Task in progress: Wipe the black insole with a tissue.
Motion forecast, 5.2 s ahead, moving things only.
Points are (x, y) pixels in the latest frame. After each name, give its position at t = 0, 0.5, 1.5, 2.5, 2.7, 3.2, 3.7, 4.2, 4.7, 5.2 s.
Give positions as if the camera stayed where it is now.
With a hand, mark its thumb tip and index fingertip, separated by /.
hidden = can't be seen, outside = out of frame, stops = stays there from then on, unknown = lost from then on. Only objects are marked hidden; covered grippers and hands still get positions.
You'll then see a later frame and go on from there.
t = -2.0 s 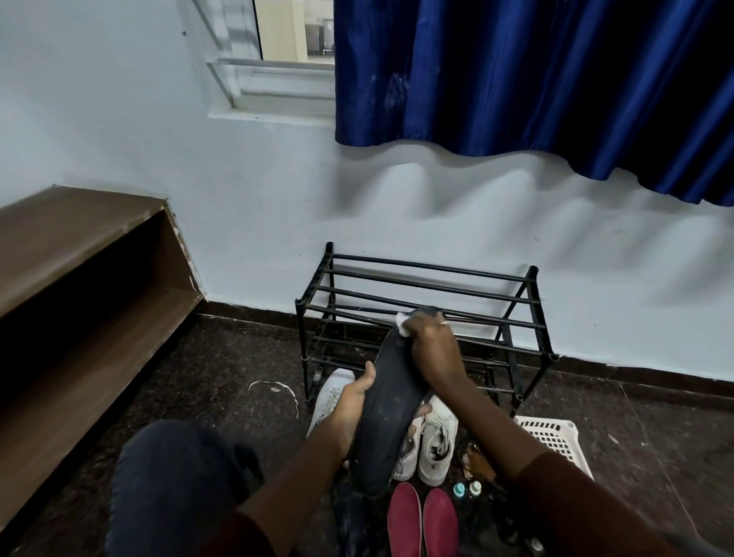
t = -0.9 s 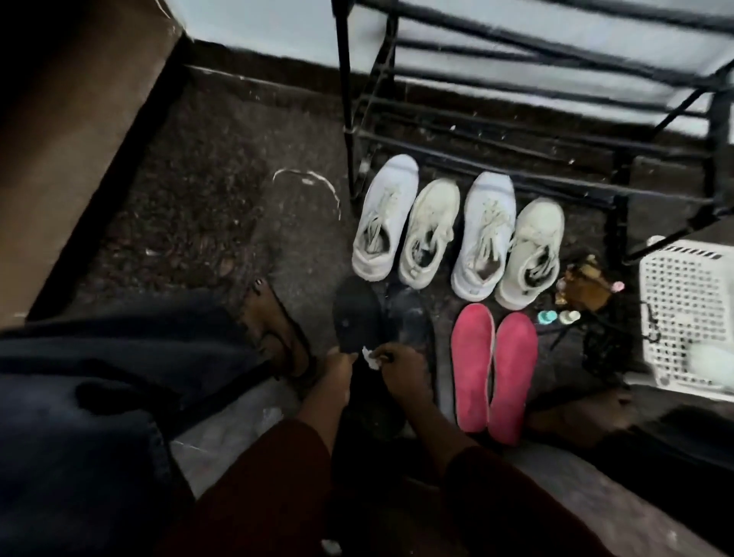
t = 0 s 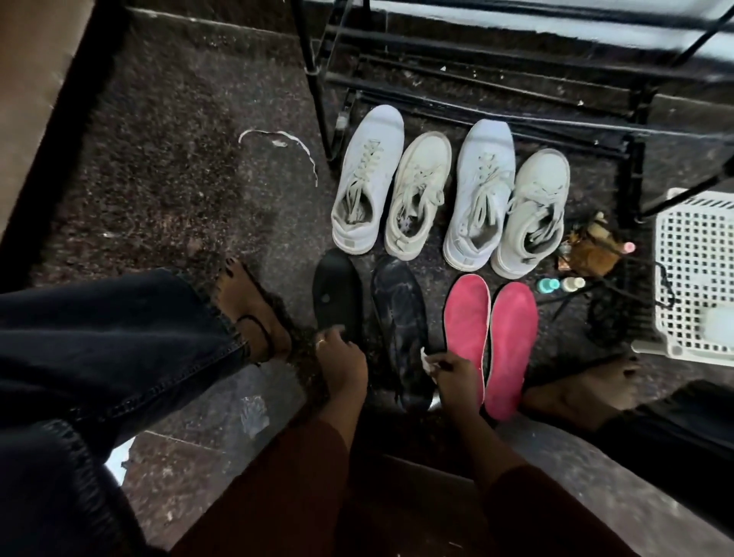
black insole with gray scuffs: (403, 331) (405, 330) (469, 351) hidden hidden hidden hidden outside outside hidden
crumpled white tissue: (428, 362) (419, 373) (479, 383) hidden hidden hidden hidden hidden hidden hidden
left hand: (344, 342)/(342, 329) (391, 363)/(383, 358) (433, 335)/(462, 338) unknown
right hand: (421, 359)/(420, 360) (423, 380)/(416, 371) (512, 386)/(481, 393) unknown

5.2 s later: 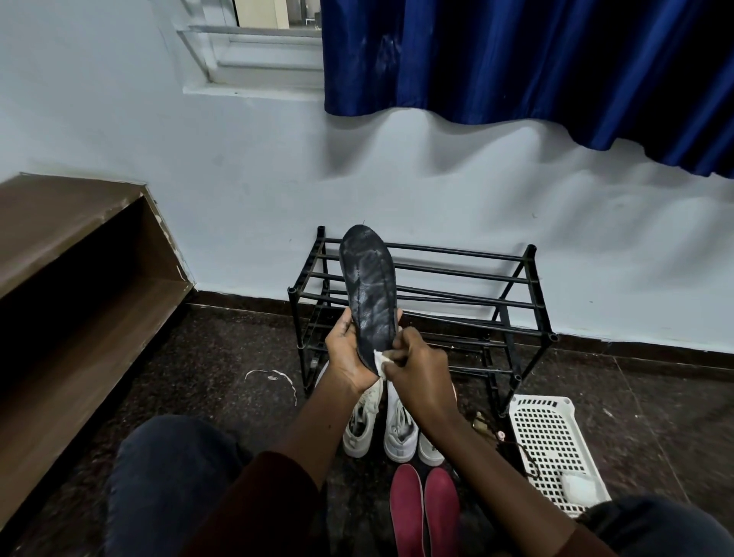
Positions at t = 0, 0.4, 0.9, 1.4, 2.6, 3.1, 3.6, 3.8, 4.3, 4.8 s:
black insole with gray scuffs: (372, 296) (378, 296) (381, 301) (386, 301) (382, 305) (379, 306) (386, 298) (396, 294) (396, 302) (395, 308)
crumpled white tissue: (383, 362) (396, 342) (391, 336) (402, 328) (422, 353) (424, 346) (424, 324) (400, 320) (380, 343) (377, 351)
left hand: (354, 308)/(387, 305) (367, 310)/(397, 308) (366, 314)/(400, 315) (374, 313)/(405, 311) (372, 317)/(393, 313) (368, 320)/(396, 304) (372, 314)/(390, 301) (380, 312)/(411, 306) (377, 302)/(415, 301) (368, 310)/(420, 315)
right hand: (391, 363)/(394, 351) (402, 344)/(407, 332) (393, 336)/(399, 322) (408, 328)/(405, 325) (426, 356)/(416, 343) (425, 347)/(428, 342) (430, 312)/(430, 306) (401, 324)/(405, 323) (399, 364)/(374, 355) (403, 362)/(377, 358)

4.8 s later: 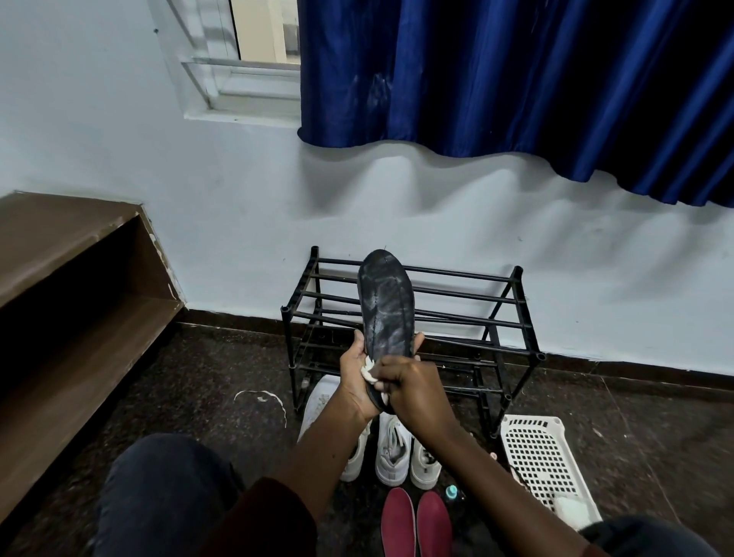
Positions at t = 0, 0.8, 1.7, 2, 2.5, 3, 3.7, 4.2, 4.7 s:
black insole with gray scuffs: (388, 327) (393, 336) (397, 350) (400, 345) (398, 346) (379, 336) (387, 335) (381, 338) (386, 334)
crumpled white tissue: (369, 370) (375, 387) (374, 391) (380, 361) (376, 371) (377, 415) (373, 383) (380, 388) (381, 399)
left hand: (361, 329)/(411, 334) (374, 339)/(412, 341) (379, 351)/(422, 358) (384, 353)/(420, 358) (365, 342)/(414, 358) (359, 332)/(398, 333) (369, 332)/(407, 332) stops
right hand: (395, 380)/(370, 377) (392, 392)/(374, 386) (393, 403)/(376, 399) (393, 375)/(377, 366) (397, 378)/(376, 369) (394, 416)/(382, 418) (395, 396)/(373, 386) (405, 400)/(383, 394) (405, 424)/(380, 413)

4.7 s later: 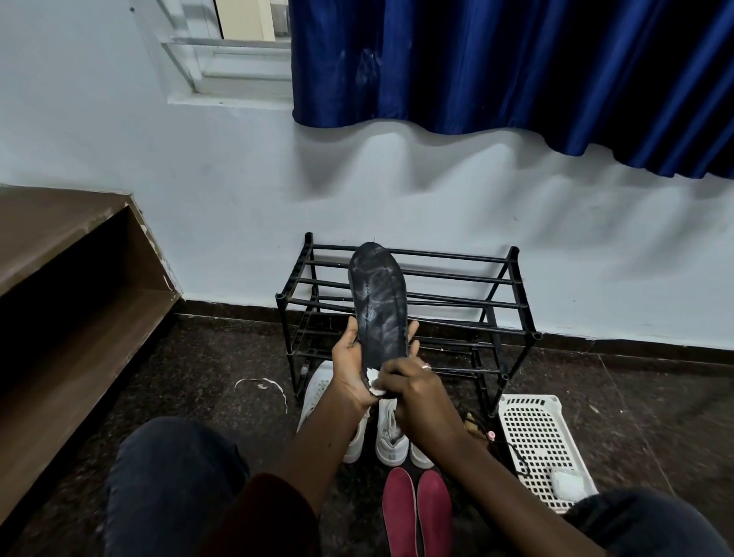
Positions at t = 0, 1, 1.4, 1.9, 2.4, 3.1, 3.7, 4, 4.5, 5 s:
black insole with gray scuffs: (380, 317) (375, 308) (384, 310) (363, 316) (367, 314) (366, 313) (367, 319) (365, 317) (362, 318) (355, 316)
crumpled white tissue: (375, 381) (377, 383) (382, 370) (358, 378) (375, 349) (368, 342) (382, 326) (382, 344) (387, 323) (379, 366)
left hand: (358, 315)/(400, 314) (355, 306)/(395, 306) (361, 313)/(402, 310) (342, 309)/(386, 307) (346, 318)/(390, 321) (344, 320)/(386, 324) (347, 325)/(389, 324) (345, 327)/(385, 325) (344, 327)/(383, 326) (337, 326)/(374, 325)
right hand: (399, 405)/(374, 395) (402, 405)/(379, 390) (399, 410)/(377, 379) (376, 384)/(361, 379) (393, 375)/(374, 360) (384, 372)/(367, 360) (393, 332)/(386, 332) (399, 355)/(385, 346) (399, 330)/(390, 324) (389, 373)/(380, 365)

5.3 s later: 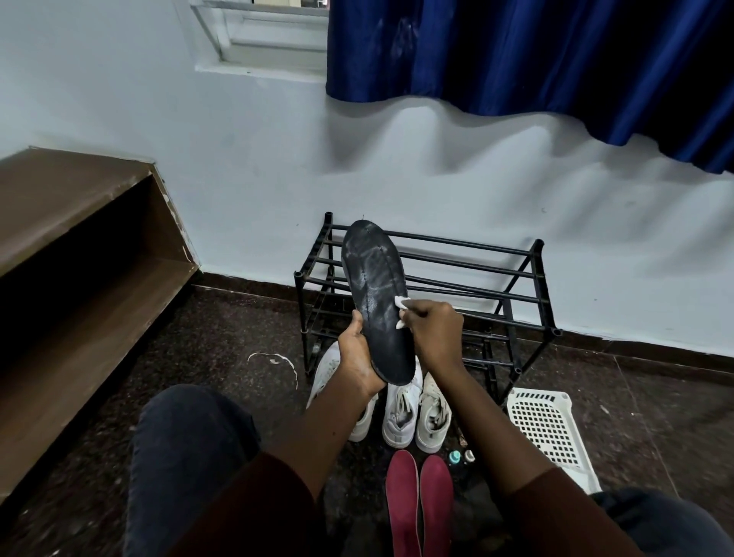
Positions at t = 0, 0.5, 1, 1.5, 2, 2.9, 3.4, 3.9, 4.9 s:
black insole with gray scuffs: (378, 300) (366, 291) (368, 296) (372, 294) (386, 297) (400, 309) (393, 315) (405, 315) (405, 331)
crumpled white tissue: (401, 309) (397, 352) (401, 314) (415, 375) (383, 346) (401, 357) (391, 393) (385, 352) (374, 354)
left hand: (361, 310)/(402, 310) (348, 305)/(382, 301) (351, 309)/(387, 305) (350, 304)/(383, 298) (361, 303)/(403, 301) (375, 315)/(415, 320) (364, 317)/(406, 319) (369, 309)/(425, 320) (392, 335)/(411, 334)
right hand: (404, 312)/(401, 303) (396, 364)/(394, 351) (396, 321)/(402, 311) (420, 385)/(419, 378) (410, 387)/(393, 377) (423, 367)/(406, 358) (411, 394)/(390, 391) (395, 359)/(384, 355) (392, 350)/(381, 348)

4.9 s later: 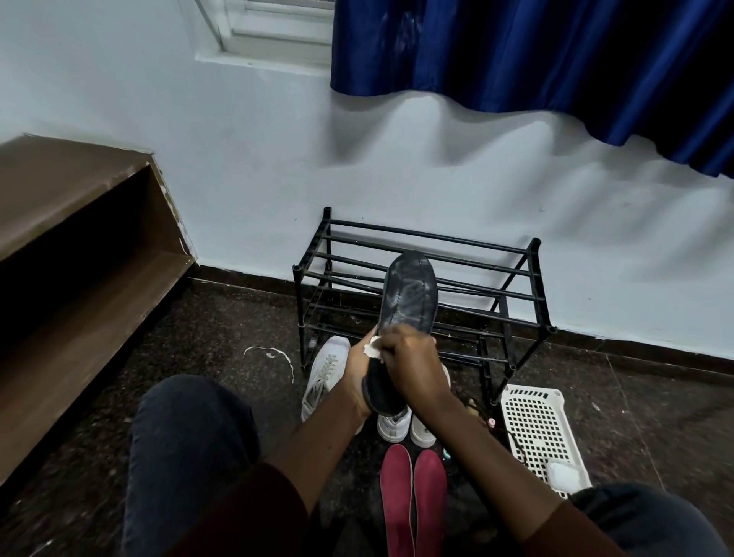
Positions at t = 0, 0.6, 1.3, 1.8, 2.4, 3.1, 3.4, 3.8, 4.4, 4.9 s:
black insole with gray scuffs: (404, 325) (403, 330) (397, 333) (394, 333) (394, 323) (396, 313) stops
crumpled white tissue: (373, 348) (375, 359) (374, 353) (369, 357) (375, 345) (387, 338) (383, 346) (395, 324) stops
left hand: (391, 329)/(409, 328) (406, 337)/(421, 339) (369, 327)/(411, 332) (363, 322)/(408, 330) (366, 314)/(410, 322) (365, 309)/(412, 319) (363, 310)/(412, 319) (371, 305)/(412, 317) (370, 309)/(414, 319) (369, 314)/(411, 320)
right hand: (390, 344)/(379, 342) (390, 358)/(381, 360) (390, 343)/(392, 351) (386, 359)/(389, 361) (387, 351)/(380, 343) (395, 345)/(392, 336) (391, 352)/(392, 351) (408, 326)/(404, 321) (406, 325)/(399, 325) (407, 330)/(405, 337)

